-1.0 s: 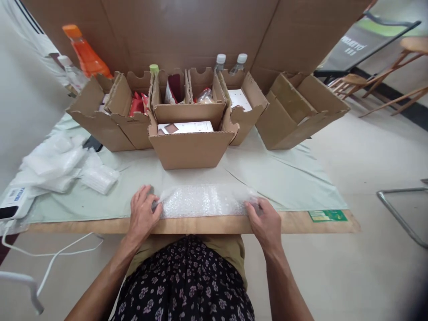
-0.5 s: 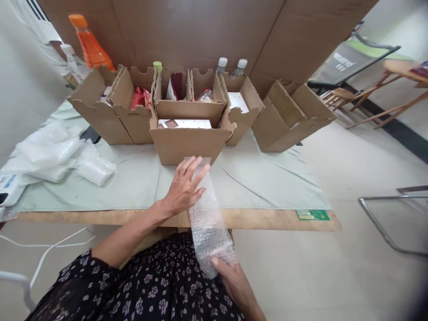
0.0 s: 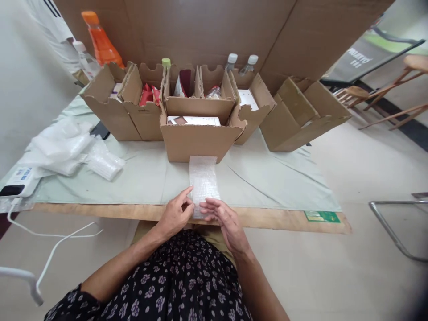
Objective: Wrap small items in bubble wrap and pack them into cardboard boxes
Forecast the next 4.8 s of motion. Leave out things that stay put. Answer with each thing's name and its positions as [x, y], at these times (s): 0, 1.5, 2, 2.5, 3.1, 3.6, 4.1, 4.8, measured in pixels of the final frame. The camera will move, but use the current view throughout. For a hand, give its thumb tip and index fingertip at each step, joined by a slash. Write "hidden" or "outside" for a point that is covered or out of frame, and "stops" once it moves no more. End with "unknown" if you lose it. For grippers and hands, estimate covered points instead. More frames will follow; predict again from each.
bubble wrap strip: [204, 185] [213, 193] [212, 193] [212, 184] [213, 204] [257, 98] [229, 121] [228, 123]
left hand: [193, 204]/[193, 186] [197, 209]/[203, 201] [200, 203]/[205, 195] [198, 193]/[198, 186] [203, 211]/[210, 208] [198, 194]/[202, 187] [198, 197]/[205, 190] [182, 150]/[167, 130]
right hand: [219, 206]/[207, 200] [216, 211]/[211, 204] [219, 207]/[214, 199] [220, 193]/[218, 186] [214, 208]/[210, 196] [258, 101]/[264, 93] [234, 118]/[229, 121] [221, 147]/[228, 135]

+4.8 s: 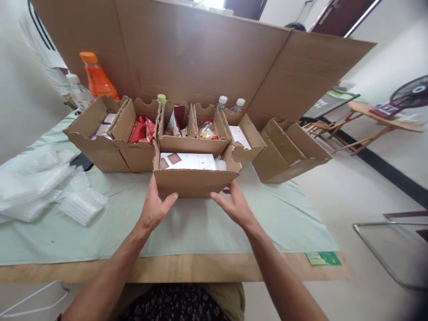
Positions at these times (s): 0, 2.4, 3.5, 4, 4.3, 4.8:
cardboard box with white carton: [195, 172] [281, 186] [261, 147] stops
cardboard box with white carton: [242, 138] [242, 138] [242, 138] [261, 181] [293, 261] [219, 186]
left hand: [173, 191]/[157, 168] [293, 278]/[316, 234] [242, 241]/[249, 225] [206, 239]/[213, 225] [223, 246]/[220, 204] [186, 215]/[174, 189]

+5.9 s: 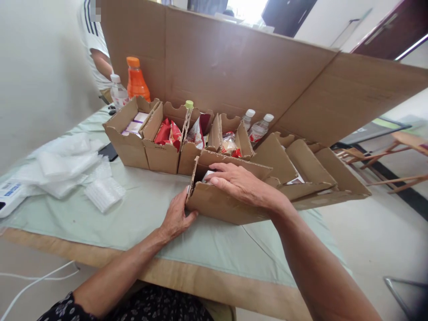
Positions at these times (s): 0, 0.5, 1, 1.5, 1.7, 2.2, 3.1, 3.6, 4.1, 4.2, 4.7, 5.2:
folded bubble wrap piece: [105, 193] [105, 193] [100, 192] [158, 228] [179, 251] [176, 249] [47, 160] hidden hidden hidden hidden hidden
bubble wrap strip: hidden hidden hidden hidden hidden hidden hidden hidden [100, 164] [103, 164] [112, 197] [190, 300]
left hand: [194, 211]/[193, 190] [183, 221]/[185, 200] [124, 244]/[129, 233] [148, 239]/[154, 225] [169, 261]/[177, 244] [167, 245]/[169, 229] [49, 176]/[48, 164] [89, 175]/[97, 164] [101, 171]/[99, 163] [104, 171]/[103, 159] [90, 185]/[94, 189] [153, 231]/[154, 230]
right hand: [210, 178]/[202, 184] [201, 191]/[192, 186] [109, 194]/[110, 192] [175, 243]/[183, 218] [198, 247]/[194, 234] [175, 271]/[171, 257] [160, 221]/[159, 220] [160, 222]/[158, 221] [161, 222]/[158, 221] [161, 223]/[158, 222] [154, 237]/[165, 203] [211, 305]/[198, 289]

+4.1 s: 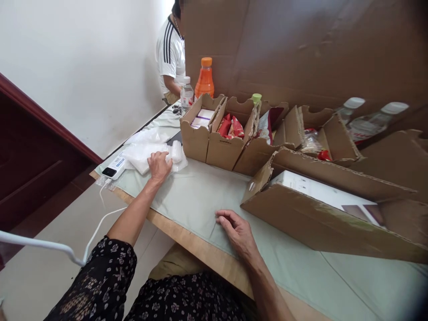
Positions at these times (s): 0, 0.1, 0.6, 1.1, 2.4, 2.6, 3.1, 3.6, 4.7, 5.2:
bubble wrap strip: [171, 155] [173, 155] [194, 182] [268, 305] [255, 266] [264, 264] [274, 257] [280, 260] [279, 261] [268, 262]
left hand: [170, 160]/[169, 154] [173, 161]/[172, 151] [180, 168]/[179, 172] [218, 221]/[219, 221] [222, 247]/[232, 236] [228, 229]/[237, 220] [247, 246]/[259, 237] [248, 220]/[241, 192] [225, 235]/[229, 219] [220, 232]/[219, 228]
right hand: [220, 216]/[215, 215] [220, 217]/[215, 215] [218, 227]/[227, 199] outside/[272, 299] [284, 260]/[282, 249] [292, 272]/[289, 267] [275, 256]/[268, 239] [364, 290]/[371, 273] [337, 298]/[331, 279] [342, 285]/[339, 282]

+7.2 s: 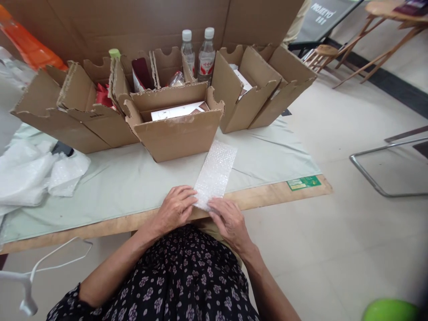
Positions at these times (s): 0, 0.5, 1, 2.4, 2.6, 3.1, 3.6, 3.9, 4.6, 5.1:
bubble wrap strip: [215, 175] [218, 178] [219, 176] [219, 187] [217, 182] [214, 189] [209, 198] [209, 204] [164, 82] [147, 106]
left hand: [190, 204]/[200, 203] [198, 193]/[203, 190] [200, 202]/[207, 191] [205, 193]/[210, 189] [206, 185]/[209, 178] [205, 189]/[199, 176] [215, 203]/[213, 193] [209, 217]/[213, 206] [178, 174]/[179, 173] [178, 178]/[182, 175]
right hand: [211, 211]/[206, 205] [223, 206]/[223, 195] [220, 202]/[214, 196] [224, 203]/[226, 188] [223, 196]/[222, 184] [223, 196]/[221, 191] [224, 203]/[228, 185] [218, 199]/[219, 197] [171, 81]/[179, 77] [152, 103]/[150, 91]

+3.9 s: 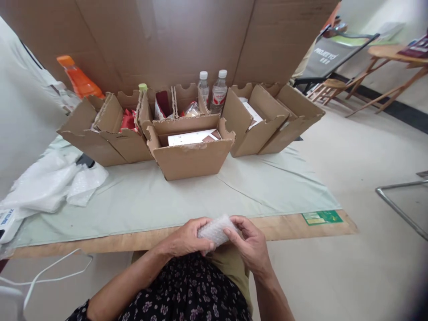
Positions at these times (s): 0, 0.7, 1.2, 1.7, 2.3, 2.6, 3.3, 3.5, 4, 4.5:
cardboard box with white carton: [192, 149] [192, 149] [192, 149] [192, 149] [192, 149] [193, 147] [210, 165] [170, 158] [223, 174] [242, 169]
bubble wrap strip: [216, 232] [184, 118] [165, 132] [159, 140] stops
left hand: [216, 246]/[220, 234] [186, 195]/[186, 193] [185, 199]/[189, 196] [185, 199]/[189, 197] [167, 193]/[167, 180] [173, 165]/[158, 144] [173, 192]/[158, 167] [150, 185]/[133, 165] [183, 182]/[182, 164] [202, 172]/[192, 155]
right hand: [225, 227]/[226, 224] [191, 119]/[197, 115] [169, 130]/[169, 120] [160, 137]/[161, 140] [197, 122]/[196, 121] [218, 152]/[223, 143] [232, 175]/[245, 153] [199, 186]/[211, 160] [237, 220]/[270, 191] [235, 199]/[269, 179]

